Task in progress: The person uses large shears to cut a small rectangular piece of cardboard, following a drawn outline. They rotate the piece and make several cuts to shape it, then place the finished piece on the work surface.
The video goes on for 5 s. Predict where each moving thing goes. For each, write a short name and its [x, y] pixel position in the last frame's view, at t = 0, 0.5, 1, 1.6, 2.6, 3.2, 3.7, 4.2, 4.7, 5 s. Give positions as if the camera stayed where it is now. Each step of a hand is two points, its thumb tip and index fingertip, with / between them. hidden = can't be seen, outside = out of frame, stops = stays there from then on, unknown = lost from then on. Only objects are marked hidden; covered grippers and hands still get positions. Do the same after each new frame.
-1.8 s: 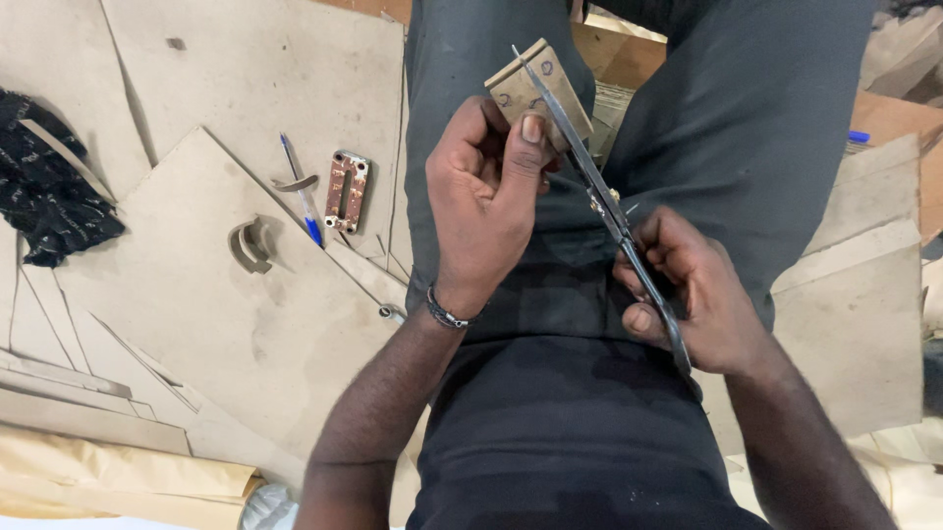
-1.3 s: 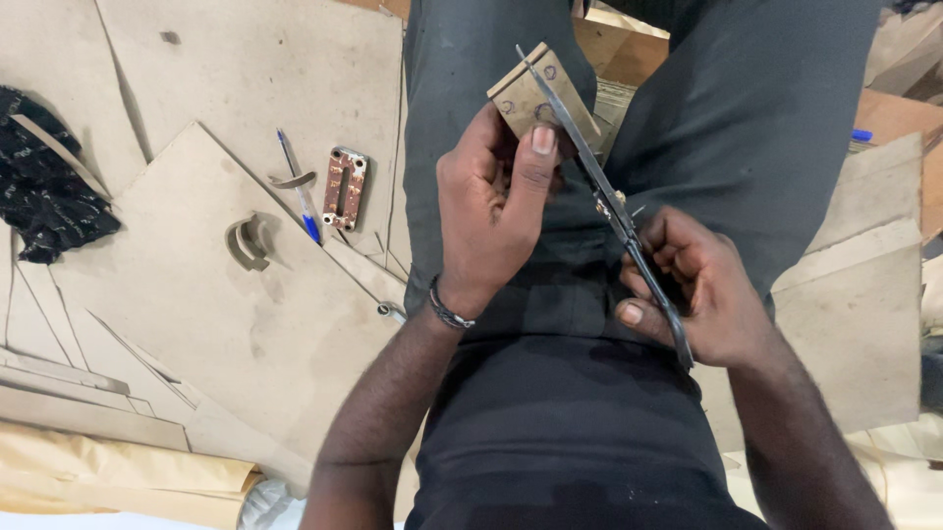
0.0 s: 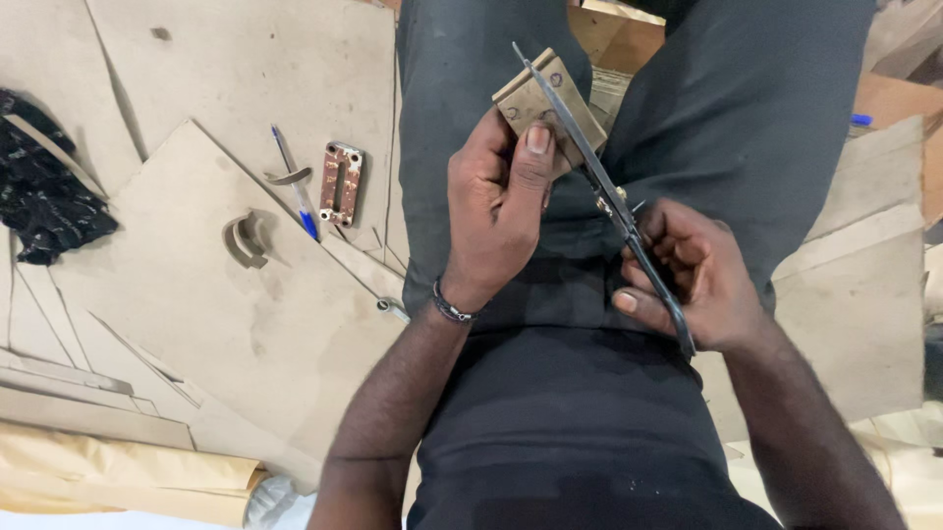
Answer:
large metal shears: [614, 203] [617, 209] [614, 200] [607, 155] [596, 143] [602, 168] [604, 171] [602, 164] [632, 171] [615, 168]
marked cardboard piece: [548, 107] [560, 118] [555, 114] [574, 66] [552, 39] [553, 50] [555, 78] [550, 72] [594, 57] [583, 36]
left hand: [539, 134]/[560, 120] [561, 146]/[571, 121] [541, 129]/[565, 118] [567, 124]/[538, 88] [525, 61]/[538, 71] [550, 66]/[557, 52] [551, 91]/[566, 58] [543, 91]/[561, 76] [607, 124]/[567, 83] [581, 102]/[559, 94]
right hand: [614, 307]/[645, 265] [646, 328]/[633, 255] [616, 314]/[647, 259] [616, 244]/[616, 202] [622, 247]/[603, 194] [642, 295]/[604, 215] [612, 293]/[619, 230] [606, 281]/[615, 226] [690, 298]/[612, 207] [666, 305]/[604, 223]

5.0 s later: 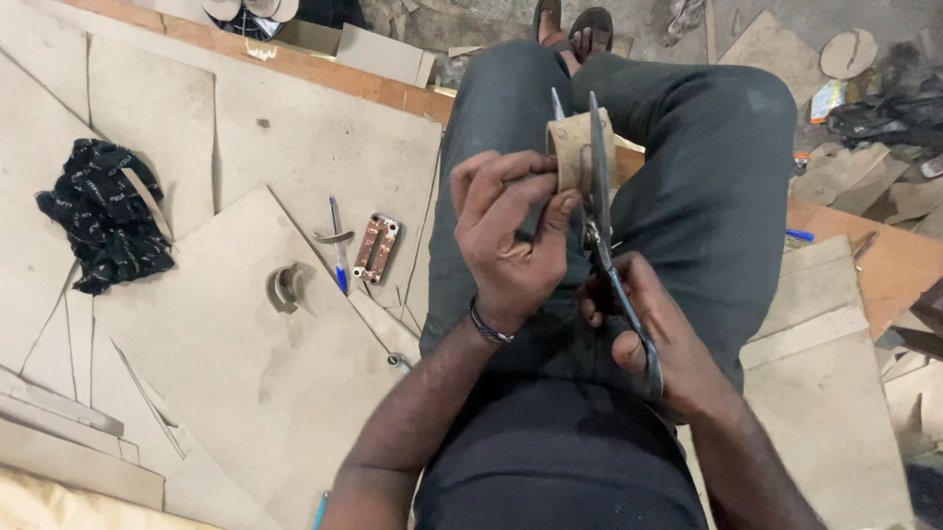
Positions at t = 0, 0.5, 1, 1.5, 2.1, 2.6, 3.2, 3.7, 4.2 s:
large metal shears: [601, 244] [590, 275] [588, 282] [598, 284] [592, 279] [596, 272] [596, 262] stops
marked cardboard piece: [578, 150] [467, 89] [498, 106] [525, 128] [545, 162] [563, 172] [579, 161] [592, 183] [582, 190]
left hand: [575, 193]/[560, 186] [459, 122]/[454, 128] [499, 145]/[494, 158] [519, 168]/[511, 174] [468, 162]/[519, 147] [557, 214]/[565, 222] [552, 180]/[552, 184] [581, 197]/[561, 220] [574, 210]/[566, 224]
right hand: [637, 346]/[594, 292] [662, 392]/[594, 325] [644, 396]/[588, 327] [665, 386]/[594, 327] [645, 378]/[588, 324] [640, 381]/[593, 316] [605, 372]/[603, 324] [630, 374]/[607, 314] [636, 372]/[604, 318]

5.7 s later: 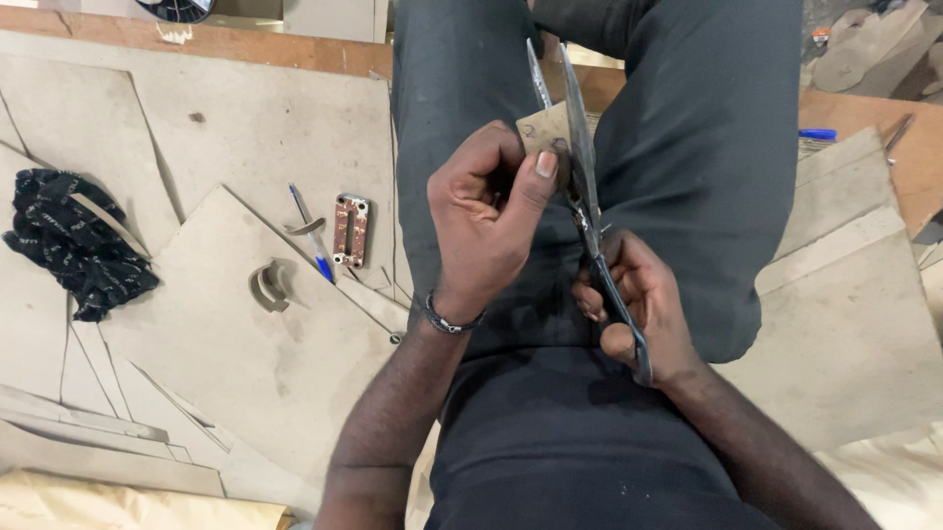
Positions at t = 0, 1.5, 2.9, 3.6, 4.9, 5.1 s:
large metal shears: [588, 224] [593, 230] [602, 232] [611, 230] [598, 226] [595, 228]
marked cardboard piece: [550, 140] [552, 150] [566, 154] [570, 155] [548, 159] [539, 162]
left hand: [548, 153]/[526, 187] [555, 162]/[531, 191] [563, 176]/[527, 195] [570, 179]/[553, 181] [559, 186]/[534, 181] [552, 185]/[534, 182]
right hand: [625, 344]/[600, 282] [629, 352]/[610, 290] [627, 354]/[618, 291] [662, 297]/[614, 285] [703, 312]/[613, 285] [694, 322]/[624, 294]

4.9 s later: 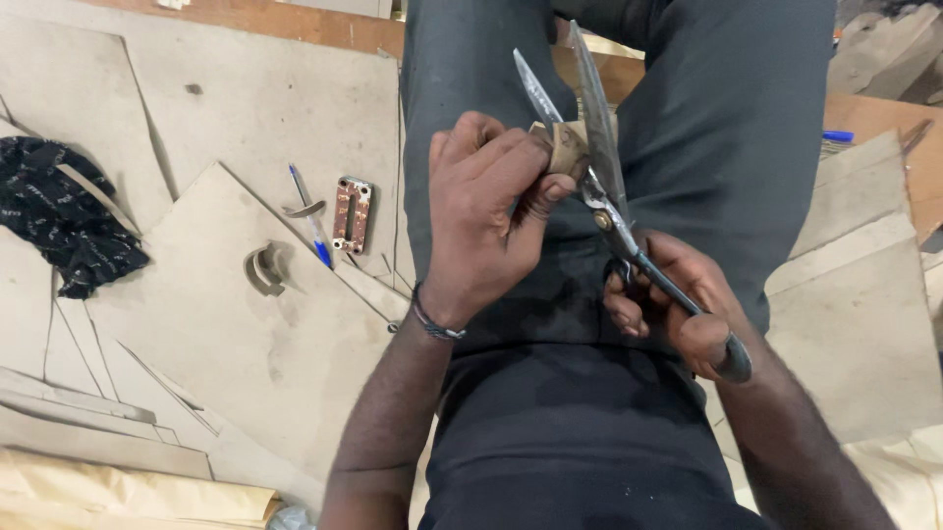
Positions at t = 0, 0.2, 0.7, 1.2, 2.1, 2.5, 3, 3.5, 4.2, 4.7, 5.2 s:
large metal shears: [613, 221] [609, 223] [610, 229] [618, 233] [648, 244] [660, 248] [672, 252] [669, 255] [656, 249] [654, 258] [666, 262]
marked cardboard piece: [569, 149] [558, 152] [570, 150] [569, 163] [593, 174] [605, 185] [608, 191] [599, 204] [594, 176] [596, 190] [603, 197]
left hand: [579, 177]/[552, 172] [571, 176]/[551, 172] [578, 172]/[559, 166] [567, 182]/[548, 177] [580, 192]/[572, 192] [576, 205]/[580, 213] [584, 214]/[574, 226] [586, 236]/[580, 216] [601, 216]/[578, 166] [597, 234]/[581, 197] [602, 238]/[583, 206]
right hand: [722, 313]/[623, 281] [711, 323]/[633, 291] [684, 333]/[620, 292] [693, 348]/[654, 297] [785, 336]/[671, 308] [756, 345]/[708, 316] [773, 356]/[722, 308] [781, 345]/[729, 309] [801, 337]/[682, 312] [796, 328]/[685, 319] [802, 350]/[712, 327]

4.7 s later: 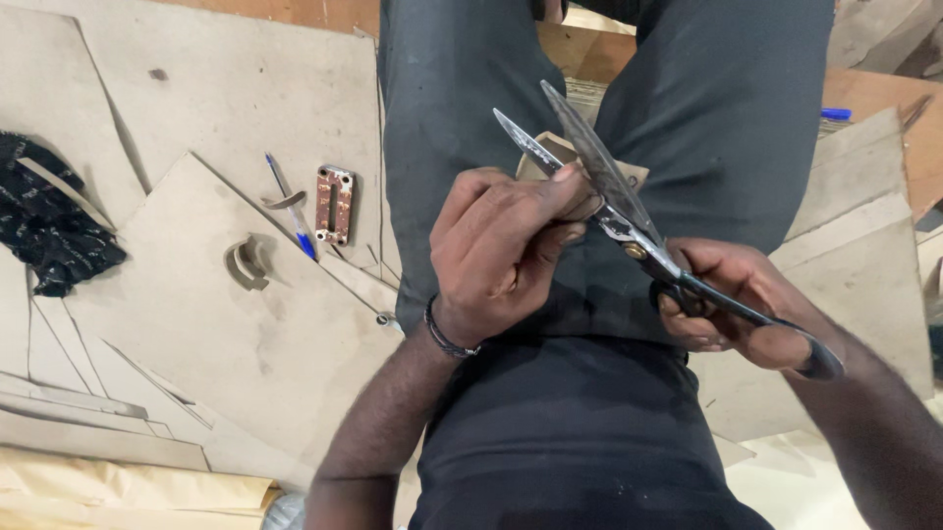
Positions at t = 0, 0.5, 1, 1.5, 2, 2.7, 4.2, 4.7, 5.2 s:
large metal shears: [645, 246] [658, 250] [657, 248] [654, 244] [652, 245] [612, 232] [633, 238] [627, 237] [612, 239]
marked cardboard piece: [584, 180] [591, 187] [585, 175] [584, 163] [582, 160] [590, 128] [597, 116] [566, 99] [562, 107]
left hand: [585, 225]/[567, 188] [591, 229]/[570, 197] [589, 222]/[571, 182] [580, 202]/[577, 175] [576, 197]/[581, 166] [560, 156]/[573, 168] [558, 113]/[577, 100] [561, 125]/[532, 108] [572, 138]/[570, 170]
right hand: [789, 319]/[677, 307] [795, 341]/[704, 315] [779, 308]/[696, 311] [797, 356]/[706, 313] [757, 355]/[709, 312] [611, 355]/[628, 293] [685, 359]/[633, 307] [677, 332]/[621, 303] [656, 361]/[618, 307]

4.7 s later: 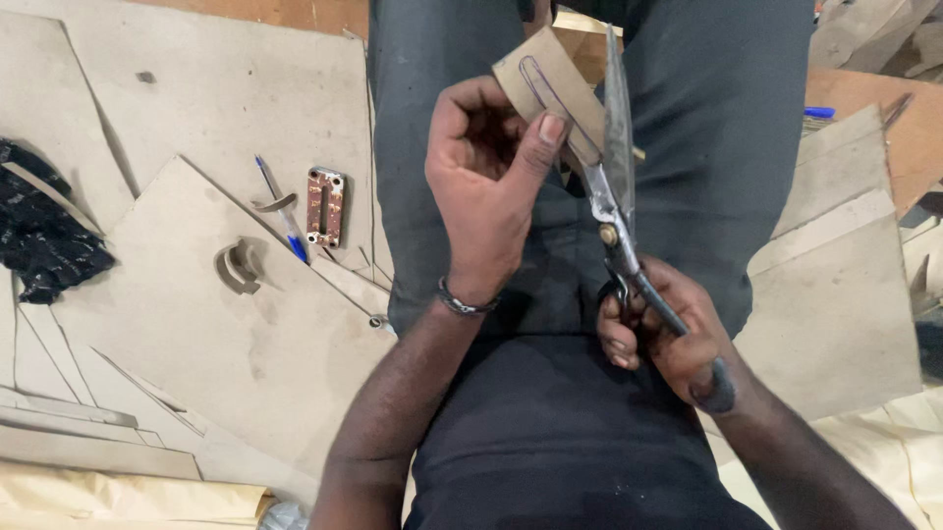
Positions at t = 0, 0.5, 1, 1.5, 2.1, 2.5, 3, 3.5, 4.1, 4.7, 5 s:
large metal shears: [617, 234] [602, 237] [609, 245] [629, 240] [629, 231] [638, 229] [639, 229] [629, 233] [621, 239] [630, 239] [632, 240]
marked cardboard piece: [554, 97] [550, 105] [548, 113] [533, 125] [520, 130] [516, 133] [524, 108] [537, 104] [538, 104] [536, 120] [525, 120]
left hand: [549, 124]/[521, 107] [560, 136]/[559, 168] [564, 158]/[559, 185] [560, 171]/[550, 194] [543, 171]/[534, 197] [546, 176]/[530, 204] [555, 162]/[535, 180] [551, 162]/[536, 182] [569, 161]/[559, 188] [520, 124]/[503, 45] [536, 137]/[487, 60]
right hand: [667, 327]/[613, 301] [647, 356]/[610, 304] [629, 361]/[620, 310] [664, 353]/[670, 306] [691, 340]/[688, 291] [696, 348]/[711, 286] [689, 351]/[682, 293] [672, 344]/[662, 299] [639, 355]/[657, 300] [660, 335]/[674, 305] [682, 339]/[676, 308]

